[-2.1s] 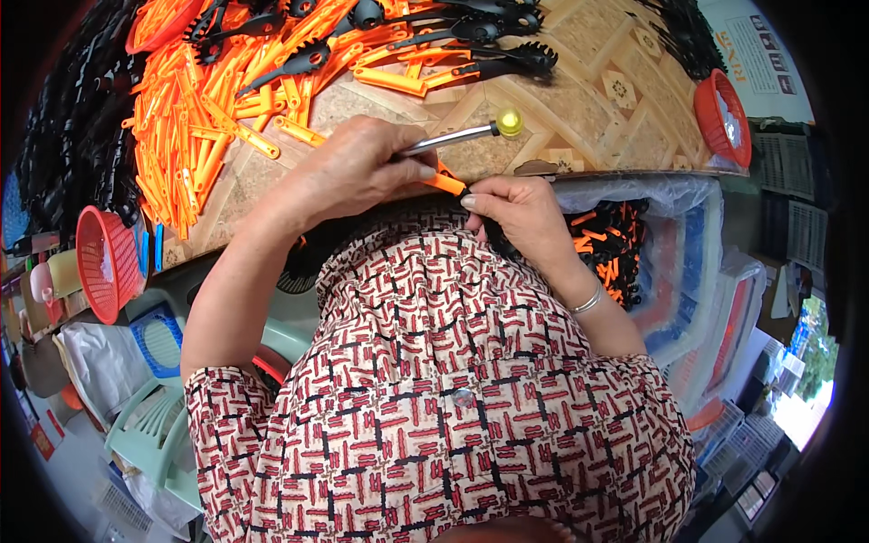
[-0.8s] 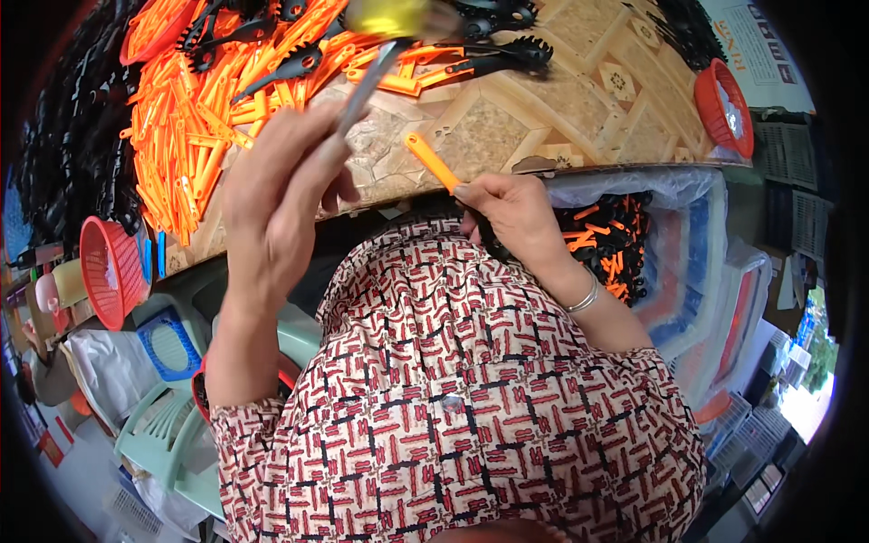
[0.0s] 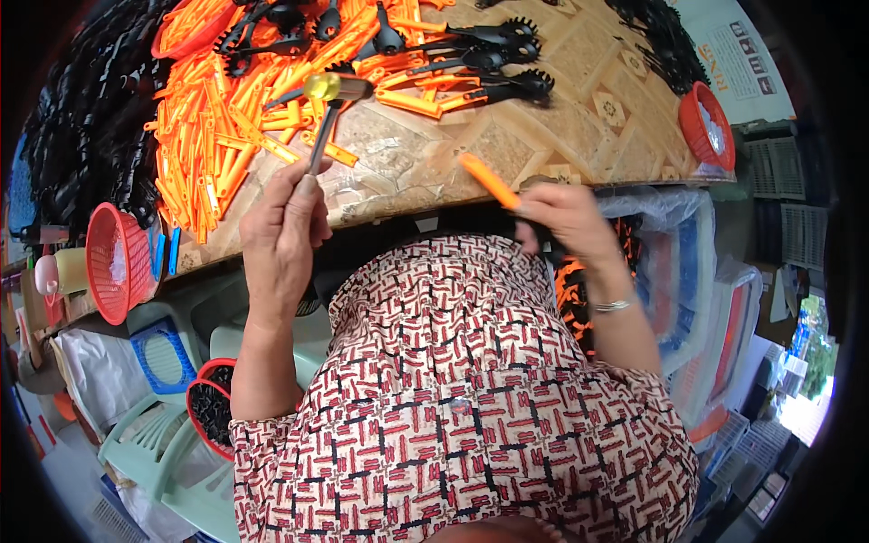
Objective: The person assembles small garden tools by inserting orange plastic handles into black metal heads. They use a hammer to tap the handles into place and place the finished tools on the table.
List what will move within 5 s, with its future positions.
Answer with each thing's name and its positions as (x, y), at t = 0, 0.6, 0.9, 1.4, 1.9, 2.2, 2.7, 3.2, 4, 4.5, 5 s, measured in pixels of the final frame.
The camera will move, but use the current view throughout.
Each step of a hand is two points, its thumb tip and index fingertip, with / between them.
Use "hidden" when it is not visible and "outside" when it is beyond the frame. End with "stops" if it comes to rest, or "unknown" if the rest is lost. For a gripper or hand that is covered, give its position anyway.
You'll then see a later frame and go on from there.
small mallet with yellow and black head: (323, 136) (314, 140) (365, 97) (394, 96) (378, 81) (415, 117) (350, 76) (372, 97) (451, 170) (464, 164) (424, 199)
black pasta server with orange handle: (494, 92) (494, 92) (503, 88) (538, 87) (505, 181) (489, 211) (482, 204) (479, 207) (484, 216) stops
orange plastic handle cover: (409, 103) (409, 103) (397, 117) (401, 131) (397, 104) (428, 150) (385, 122) (394, 107) (454, 201) (464, 197) (462, 188)
left hand: (310, 179)/(325, 167) (330, 167)/(324, 157) (365, 125)/(361, 112) (391, 123)/(378, 106) (372, 110)/(359, 99) (405, 144)/(399, 139) (365, 101)/(359, 100) (366, 122)/(354, 107) (434, 194)/(428, 180) (445, 179)/(448, 156) (378, 228)/(398, 192)
right hand: (518, 204)/(519, 221) (503, 97)/(502, 95) (510, 102)/(503, 87) (542, 111)/(532, 79) (509, 203)/(501, 171) (485, 227)/(476, 199) (480, 220)/(472, 195) (480, 219)/(472, 197) (473, 224)/(465, 216) (478, 211)/(474, 211) (482, 216)/(491, 210)

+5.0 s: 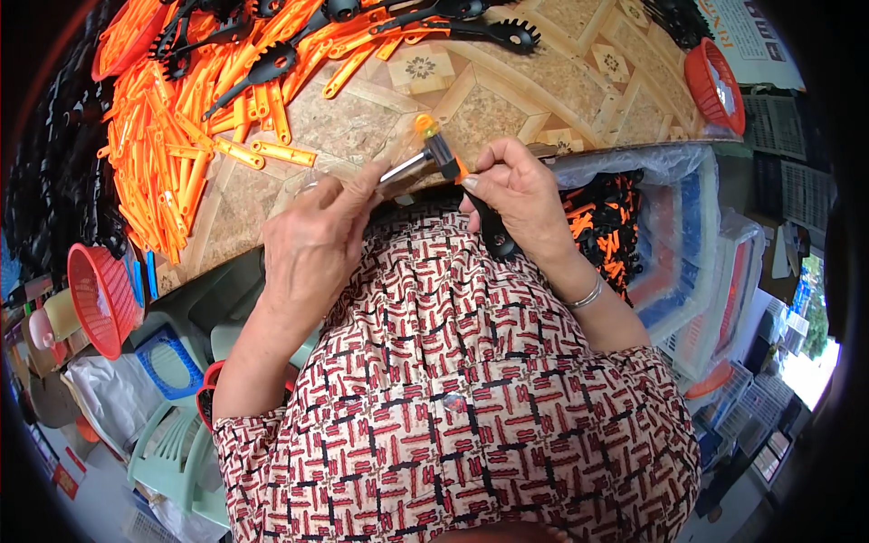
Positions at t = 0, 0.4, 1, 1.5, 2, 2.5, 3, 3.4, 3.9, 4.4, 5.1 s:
small mallet with yellow and black head: (401, 168) (417, 167) (243, 118) (272, 119) (340, 117) (441, 140) (468, 128) (489, 135) (408, 176) (411, 155) (299, 95)
orange plastic handle cover: (285, 153) (285, 153) (285, 153) (288, 155) (337, 138) (433, 171) (460, 160) (479, 163) (438, 152) (441, 145) hidden
black pasta server with orange handle: hidden hidden (415, 16) (406, 15) (479, 187) (460, 187) (481, 173) (495, 174) (469, 181) (464, 179) hidden
left hand: (353, 206)/(370, 164) (355, 203)/(389, 163) (264, 142)/(254, 121) (268, 157)/(263, 135) (323, 157)/(316, 135) (419, 168)/(414, 149) (439, 151)/(438, 131) (464, 156)/(462, 135) (378, 217)/(381, 168) (367, 212)/(384, 162) (300, 127)/(288, 112)
right hand: (467, 180)/(477, 171) (459, 175)/(473, 166) (631, 123)/(635, 118) (428, 18)/(423, 1) (478, 189)/(476, 196) (458, 184)/(456, 199) (478, 168)/(478, 185) (490, 169)/(495, 189) (462, 172)/(474, 210) (459, 174)/(461, 199) (618, 118)/(622, 115)

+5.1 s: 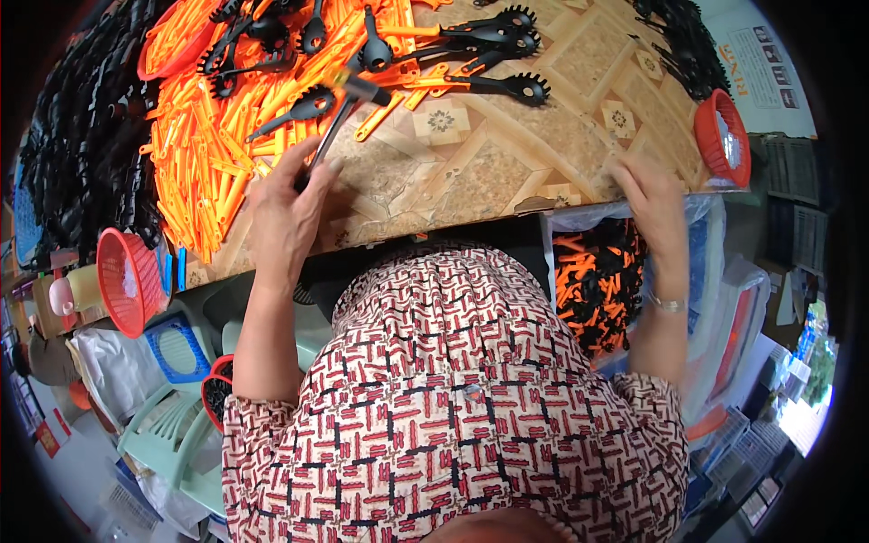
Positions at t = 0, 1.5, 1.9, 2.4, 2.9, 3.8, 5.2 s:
small mallet with yellow and black head: (330, 133) (471, 187) (471, 170) (473, 186) (412, 190) (294, 157) (244, 152)
black pasta server with orange handle: (481, 84) (475, 233) (474, 231) (474, 230) (470, 218) (554, 214) hidden
orange plastic handle cover: (377, 117) (454, 213) (455, 209) (457, 212) (447, 188) (525, 181) hidden
left hand: (329, 162)/(320, 146) (439, 202)/(444, 183) (449, 196)/(445, 180) (445, 201)/(440, 181) (379, 233)/(393, 183) (298, 217)/(284, 169) (278, 187)/(276, 188)
right hand: (612, 171)/(617, 168) (475, 230)/(470, 235) (475, 231)/(468, 239) (467, 226)/(464, 242) (466, 211)/(463, 234) (548, 209)/(544, 224) (495, 42)/(492, 33)

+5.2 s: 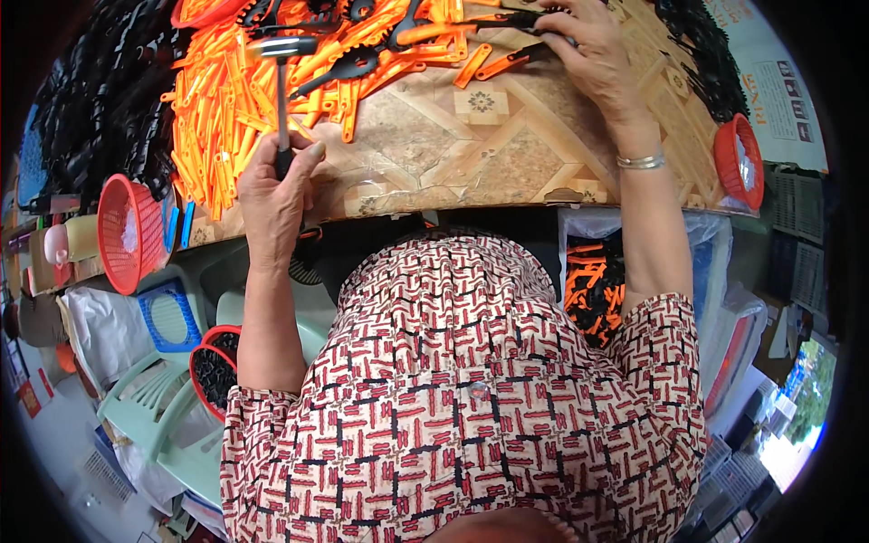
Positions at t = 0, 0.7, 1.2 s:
small mallet with yellow and black head: (282, 103) (408, 48) (380, 41)
black pasta server with orange handle: (489, 22) (517, 125) (594, 50)
black pasta server with orange handle: hidden (532, 107) (533, 76)
orange plastic handle cover: hidden (402, 70) (410, 112)
left hand: (313, 145)/(310, 146) (394, 82)/(379, 63) (388, 80)/(382, 84)
right hand: (548, 38)/(547, 30) (535, 142)/(538, 124) (592, 50)/(570, 45)

